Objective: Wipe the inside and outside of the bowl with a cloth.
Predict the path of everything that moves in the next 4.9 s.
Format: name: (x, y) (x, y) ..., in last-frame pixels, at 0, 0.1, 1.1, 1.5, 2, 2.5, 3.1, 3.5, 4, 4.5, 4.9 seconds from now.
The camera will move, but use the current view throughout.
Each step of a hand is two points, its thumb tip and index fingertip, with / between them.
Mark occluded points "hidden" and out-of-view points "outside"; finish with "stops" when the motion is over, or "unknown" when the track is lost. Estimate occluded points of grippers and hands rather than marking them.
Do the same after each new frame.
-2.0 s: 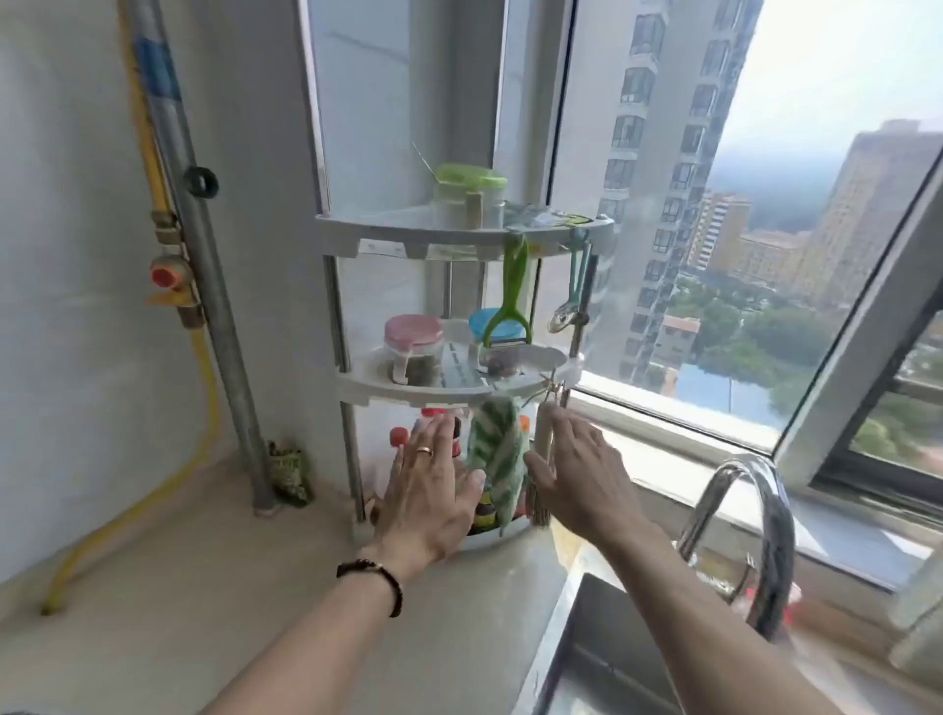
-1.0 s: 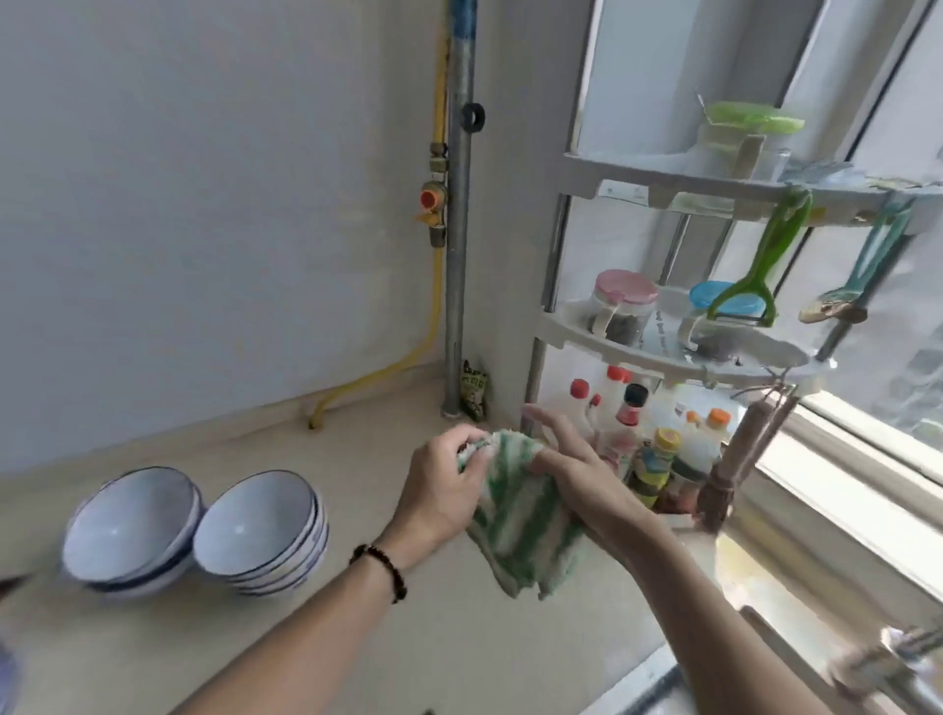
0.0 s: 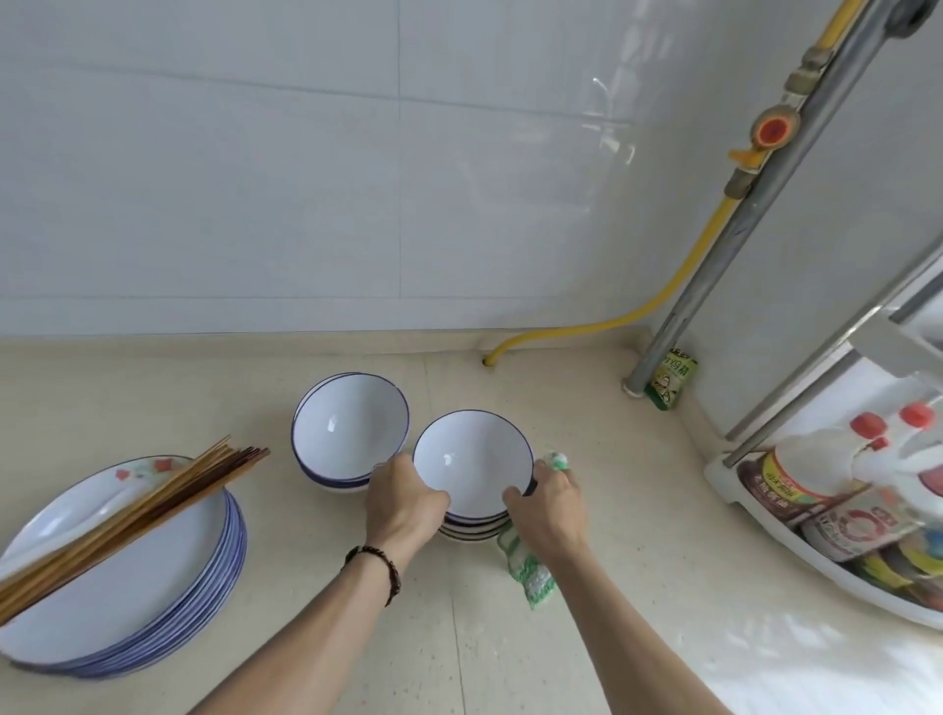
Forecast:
green and white striped cloth: (530, 557) (529, 555) outside outside outside outside outside outside outside outside outside
white bowl with blue rim and red flower: (473, 463) (473, 464) (906, 696) outside outside outside outside outside outside outside outside
left hand: (438, 504)/(433, 489) (438, 506)/(434, 490) (916, 645)/(845, 617) outside outside outside outside outside outside outside outside
right hand: (513, 487)/(523, 482) (514, 489)/(519, 484) outside outside outside outside outside outside outside outside outside

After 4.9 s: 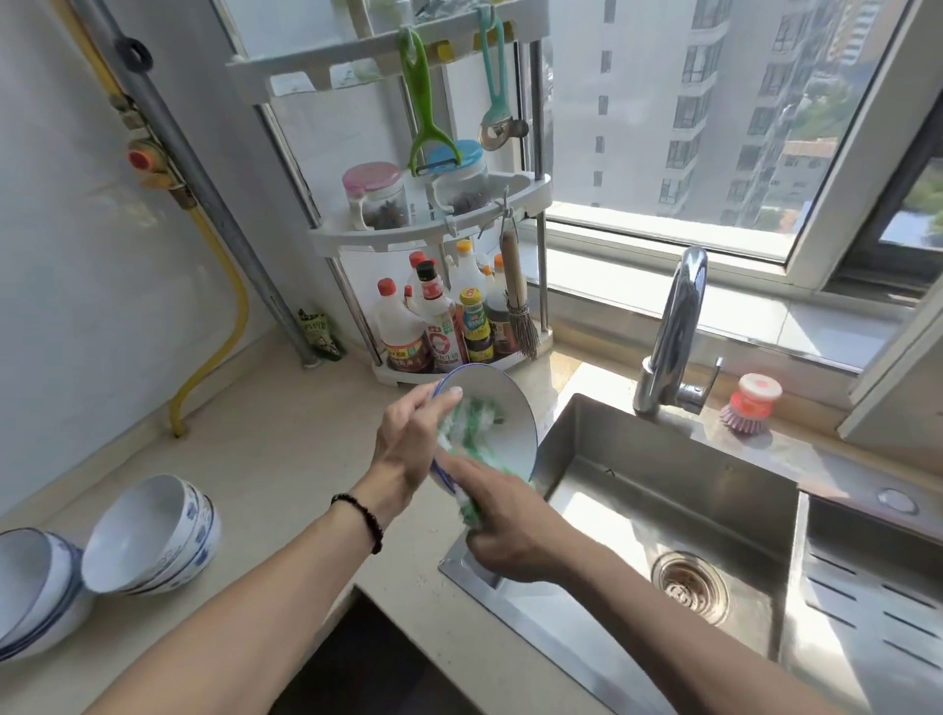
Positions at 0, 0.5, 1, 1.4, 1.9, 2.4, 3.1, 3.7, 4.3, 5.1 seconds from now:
green and white striped cloth: (471, 435) (482, 416) (504, 438) (505, 463) (515, 453) (517, 458) (516, 454) (503, 430) (542, 446) (543, 440)
white bowl with blue rim and red flower: (485, 427) (476, 427) (500, 432) (514, 450) (512, 466) (519, 450) (516, 441) (505, 484) (501, 455) (513, 487)
left hand: (460, 388)/(471, 388) (463, 382)/(472, 401) (469, 421)/(478, 421) (486, 432)/(482, 452) (490, 433)/(499, 447) (492, 436)/(484, 461) (503, 438)/(476, 416) (486, 464)/(490, 450) (494, 534)/(495, 524) (531, 487)/(528, 478)
right hand: (478, 513)/(419, 453) (506, 486)/(467, 464) (527, 504)/(467, 469) (531, 535)/(473, 507) (548, 506)/(511, 502) (532, 531)/(472, 488) (505, 518)/(479, 489) (538, 493)/(485, 462) (561, 483)/(538, 478) (527, 440)/(532, 386)

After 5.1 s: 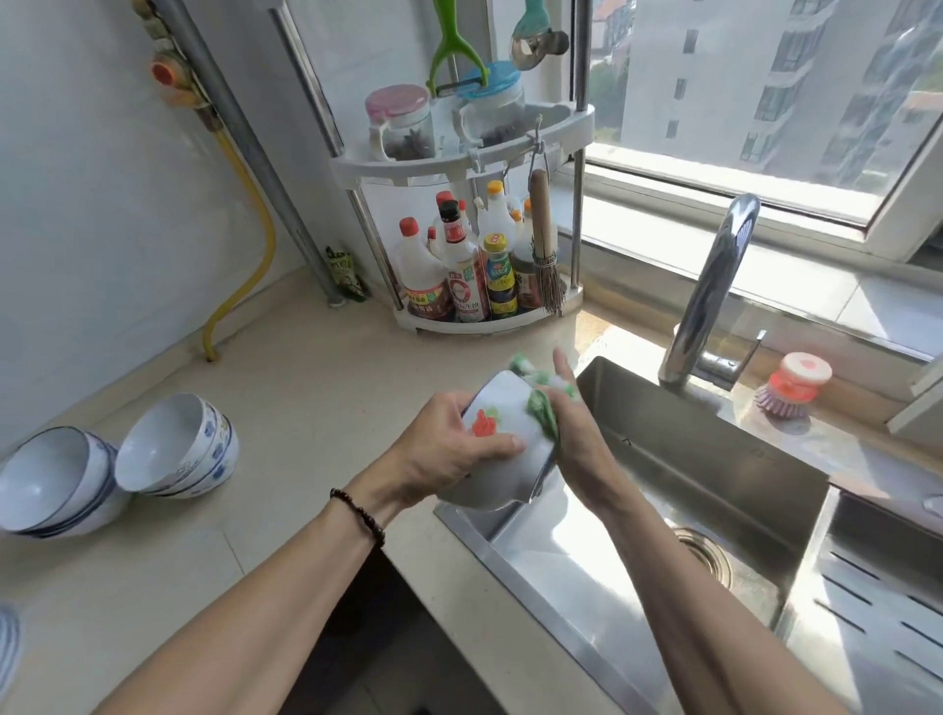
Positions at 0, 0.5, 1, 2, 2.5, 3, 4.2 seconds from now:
green and white striped cloth: (542, 398) (488, 387) (534, 430) (462, 456) (532, 425) (452, 435) (484, 424)
white bowl with blue rim and red flower: (501, 442) (483, 429) (475, 424) (450, 416) (439, 393) (419, 419) (439, 412)
left hand: (520, 444)/(518, 434) (509, 428)/(508, 430) (501, 430)/(493, 420) (475, 416)/(464, 406) (455, 410)/(451, 379) (449, 426)/(438, 412) (471, 422)/(463, 399)
right hand: (523, 396)/(540, 341) (479, 384)/(471, 373) (503, 354)/(479, 366) (469, 351)/(446, 352) (498, 346)/(452, 359) (445, 345)/(423, 370) (473, 330)/(442, 338)

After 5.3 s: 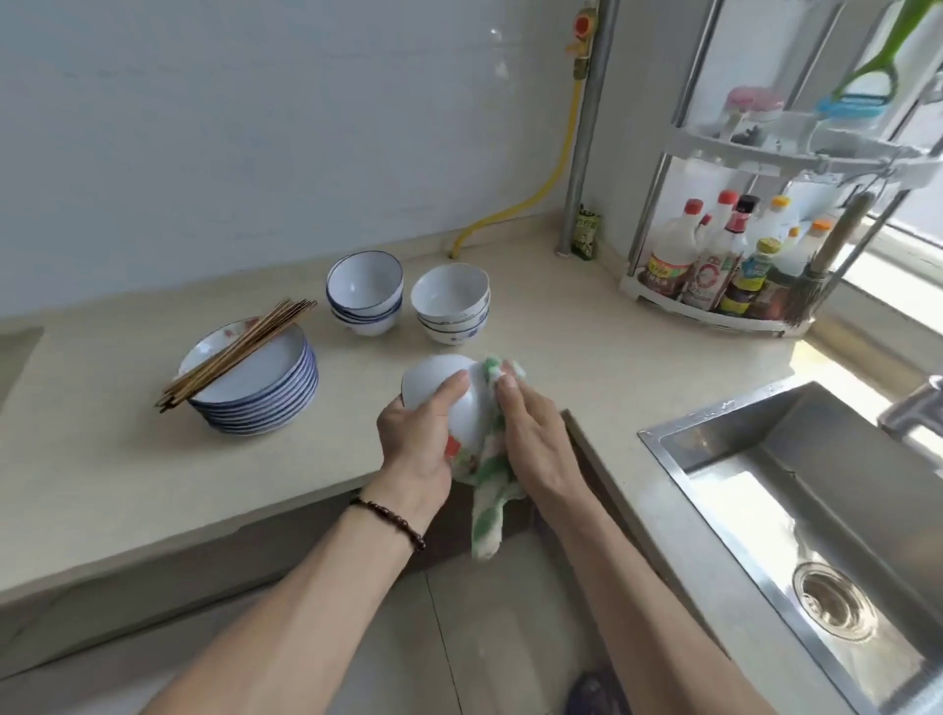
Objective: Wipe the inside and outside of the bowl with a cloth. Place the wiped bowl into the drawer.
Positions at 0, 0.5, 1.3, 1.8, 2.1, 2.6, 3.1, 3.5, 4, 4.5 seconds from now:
green and white striped cloth: (494, 464) (355, 529) (210, 635) (98, 674) (56, 691) outside outside outside outside outside
white bowl with blue rim and red flower: (446, 410) (305, 506) (164, 608) (78, 628) (41, 643) outside outside outside outside outside
kitchen drawer with metal dish rack: (192, 582) (192, 582) (192, 582) (192, 582) (170, 589) (159, 633) (165, 674) stops
left hand: (470, 377)/(454, 378) (338, 488)/(327, 478) (169, 693)/(161, 629) outside/(26, 614) outside/(23, 591) outside outside outside outside outside
right hand: (498, 371)/(482, 369) (339, 428)/(321, 436) (188, 591)/(207, 575) (114, 621)/(113, 610) (78, 636)/(74, 623) (14, 690)/(15, 676) outside outside outside outside

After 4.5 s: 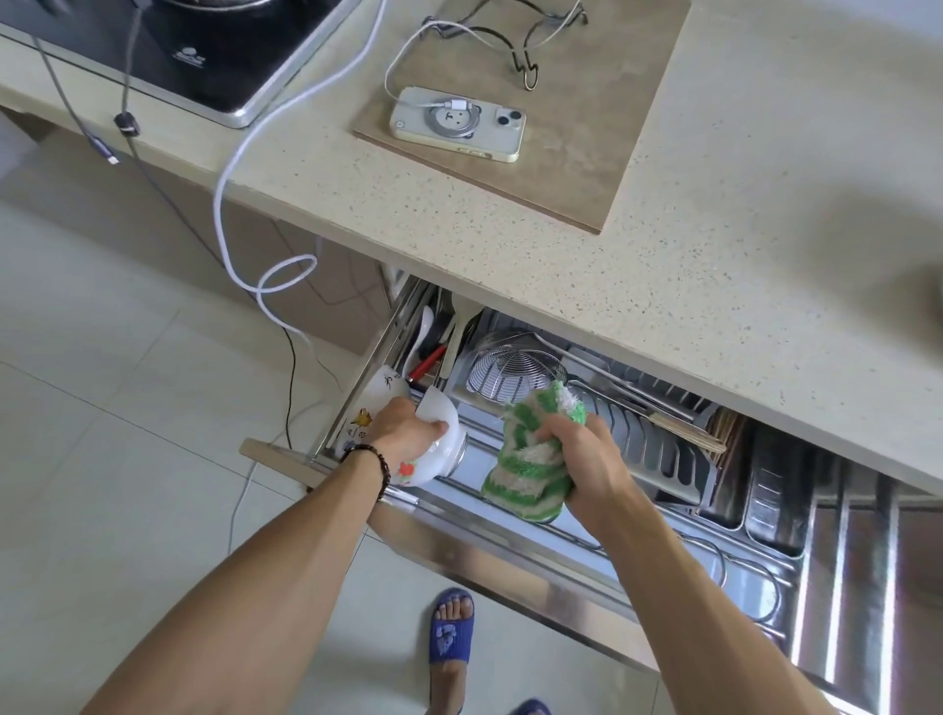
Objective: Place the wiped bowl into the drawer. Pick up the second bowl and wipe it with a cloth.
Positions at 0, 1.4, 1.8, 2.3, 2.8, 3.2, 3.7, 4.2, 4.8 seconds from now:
green and white striped cloth: (530, 460) outside outside outside outside outside outside outside outside
left hand: (443, 422)/(420, 423) outside outside outside outside outside outside outside unknown
right hand: (535, 437)/(547, 426) outside outside outside outside outside outside outside outside

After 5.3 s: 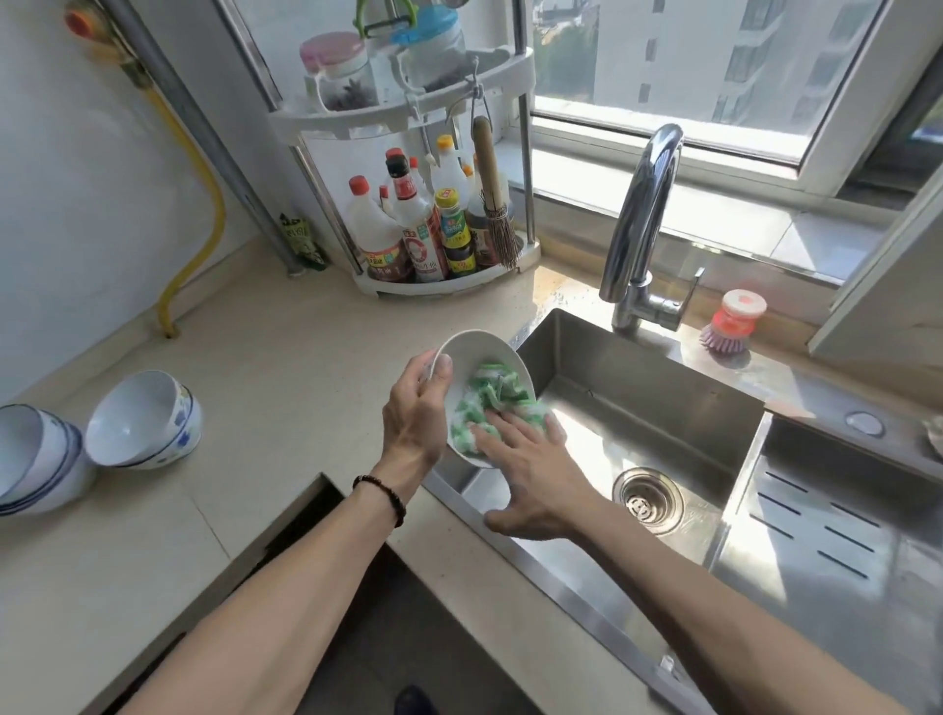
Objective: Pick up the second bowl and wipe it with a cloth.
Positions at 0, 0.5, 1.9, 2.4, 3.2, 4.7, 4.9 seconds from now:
green and white striped cloth: (491, 405) (460, 455) (451, 407) (469, 402) (466, 398) (431, 390) (456, 389)
white bowl with blue flower pattern: (482, 395) (480, 392) (472, 376) (467, 384) (459, 374) (455, 362) (456, 371)
left hand: (446, 350)/(453, 351) (447, 343)/(463, 354) (444, 351)/(443, 352) (435, 362)/(445, 362) (420, 361)/(429, 371) (418, 356)/(429, 355) (416, 360)/(420, 367)
right hand: (484, 509)/(464, 417) (474, 483)/(423, 412) (434, 499)/(421, 406) (474, 477)/(445, 393) (480, 467)/(453, 402) (422, 485)/(406, 392) (452, 472)/(429, 385)

